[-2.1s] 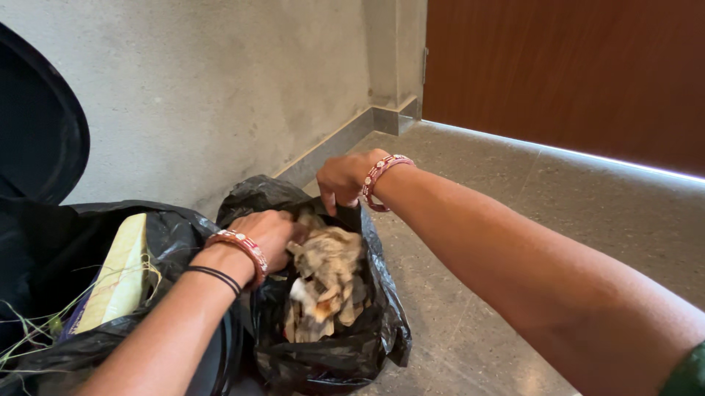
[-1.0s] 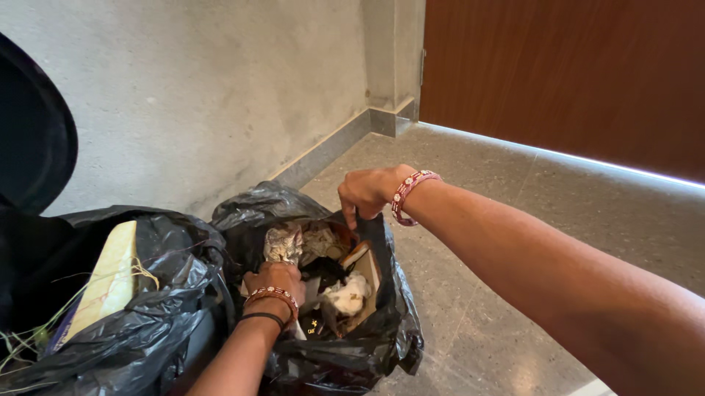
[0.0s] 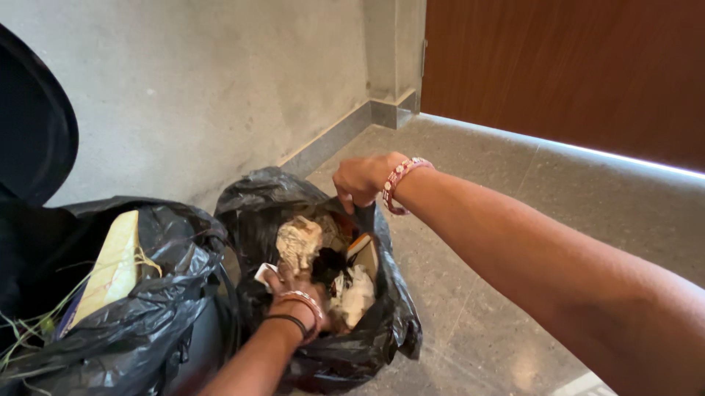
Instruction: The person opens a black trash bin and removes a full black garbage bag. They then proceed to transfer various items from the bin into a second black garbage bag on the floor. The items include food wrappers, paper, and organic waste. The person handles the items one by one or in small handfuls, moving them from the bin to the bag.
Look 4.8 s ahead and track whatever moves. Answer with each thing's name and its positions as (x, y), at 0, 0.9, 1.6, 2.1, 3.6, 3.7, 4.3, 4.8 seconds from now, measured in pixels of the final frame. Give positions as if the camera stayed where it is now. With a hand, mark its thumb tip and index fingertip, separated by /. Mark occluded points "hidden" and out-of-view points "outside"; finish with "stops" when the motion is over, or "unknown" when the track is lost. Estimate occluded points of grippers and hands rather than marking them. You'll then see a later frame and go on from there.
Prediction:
crumpled brown paper: (298, 243) (305, 236) (305, 236) hidden (314, 240) (316, 235) hidden hidden
clear plastic bag: hidden (295, 270) (297, 275) (313, 263) (354, 287) (349, 292) (309, 261) (307, 251)
crumpled white tissue: (354, 295) (325, 260) (333, 260) (333, 260) hidden hidden hidden hidden
left hand: (328, 323)/(315, 291) (285, 251)/(281, 255) (280, 243)/(285, 249) (278, 235)/(293, 228) (326, 280)/(335, 258) (327, 276)/(336, 260) (299, 222)/(298, 218) (282, 202)/(289, 197)
right hand: (367, 197)/(348, 211) (360, 197)/(341, 213) (357, 197)/(343, 212) (351, 202)/(339, 215) (358, 203)/(344, 218) (357, 203)/(343, 217) (354, 202)/(337, 216) (348, 237)/(330, 213)

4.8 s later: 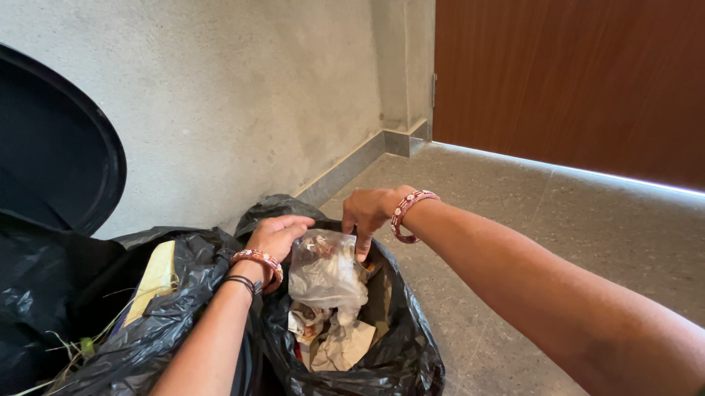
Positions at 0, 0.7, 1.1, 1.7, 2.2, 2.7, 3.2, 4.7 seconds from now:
clear plastic bag: (326, 273) (365, 325) stops
red and black wrapper with scraps: hidden hidden hidden hidden hidden (67, 347) (67, 259) (333, 289)
left hand: (302, 227)/(309, 223) (301, 227)/(296, 209) (278, 157)/(266, 145) (129, 283)/(116, 282) (117, 350)/(114, 343) (88, 333)/(90, 318) (58, 235)/(64, 236) (328, 248)/(322, 264)
right hand: (365, 260)/(347, 238) (368, 229)/(347, 243) (370, 226)/(351, 241) (361, 229)/(346, 244) (360, 233)/(346, 247) (360, 231)/(348, 246) (359, 233)/(347, 246) (365, 231)/(353, 247)

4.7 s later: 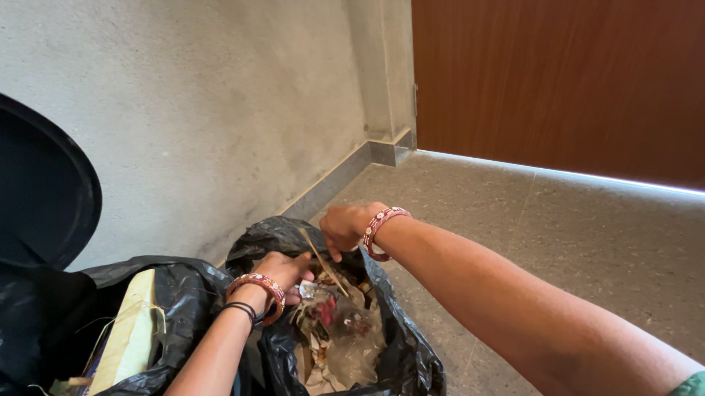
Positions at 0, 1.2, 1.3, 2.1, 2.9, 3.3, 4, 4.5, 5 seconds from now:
red and black wrapper with scraps: (319, 305) (321, 369) (321, 369) (319, 354) (308, 299) (305, 273) (333, 280) (317, 283) (327, 286)
left hand: (313, 262)/(308, 279) (318, 330)/(323, 327) (312, 321)/(319, 319) (310, 353)/(305, 345) (301, 307)/(289, 291) (316, 282)/(307, 264) (319, 314)/(302, 276) (315, 308)/(314, 294) (328, 286)/(321, 279)
right hand: (350, 243)/(339, 260) (342, 249)/(336, 261) (341, 250)/(335, 261) (340, 257)/(338, 260) (328, 282)/(339, 257) (333, 289)/(329, 263) (352, 257)/(331, 250) (341, 264)/(329, 249) (342, 264)/(336, 251)

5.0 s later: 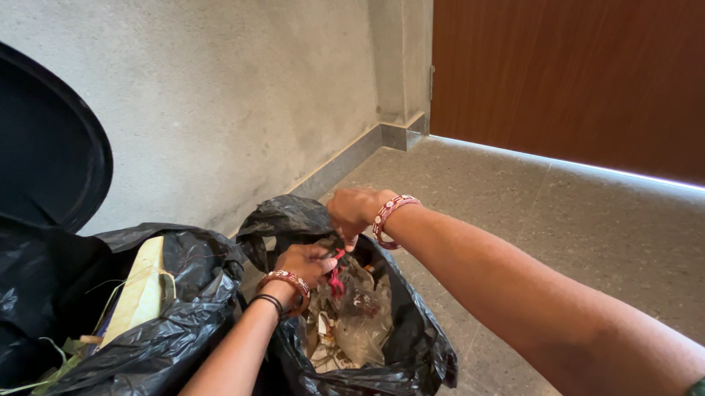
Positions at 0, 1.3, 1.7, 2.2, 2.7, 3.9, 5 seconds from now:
red and black wrapper with scraps: (335, 267) (186, 143) hidden hidden hidden hidden hidden
stained paper and blue-clear wrapper bunch: hidden hidden hidden hidden hidden (51, 292) (262, 228)
left hand: (335, 267)/(328, 260) (229, 153)/(222, 166) (176, 157)/(187, 155) (113, 286)/(108, 276) (97, 358)/(90, 355) (29, 249)/(33, 238) (268, 186)/(279, 180)
right hand: (351, 245)/(345, 233) (355, 232)/(350, 227) (351, 230)/(349, 231) (340, 227)/(344, 221) (342, 237)/(342, 227) (351, 236)/(347, 237) (353, 229)/(349, 235)

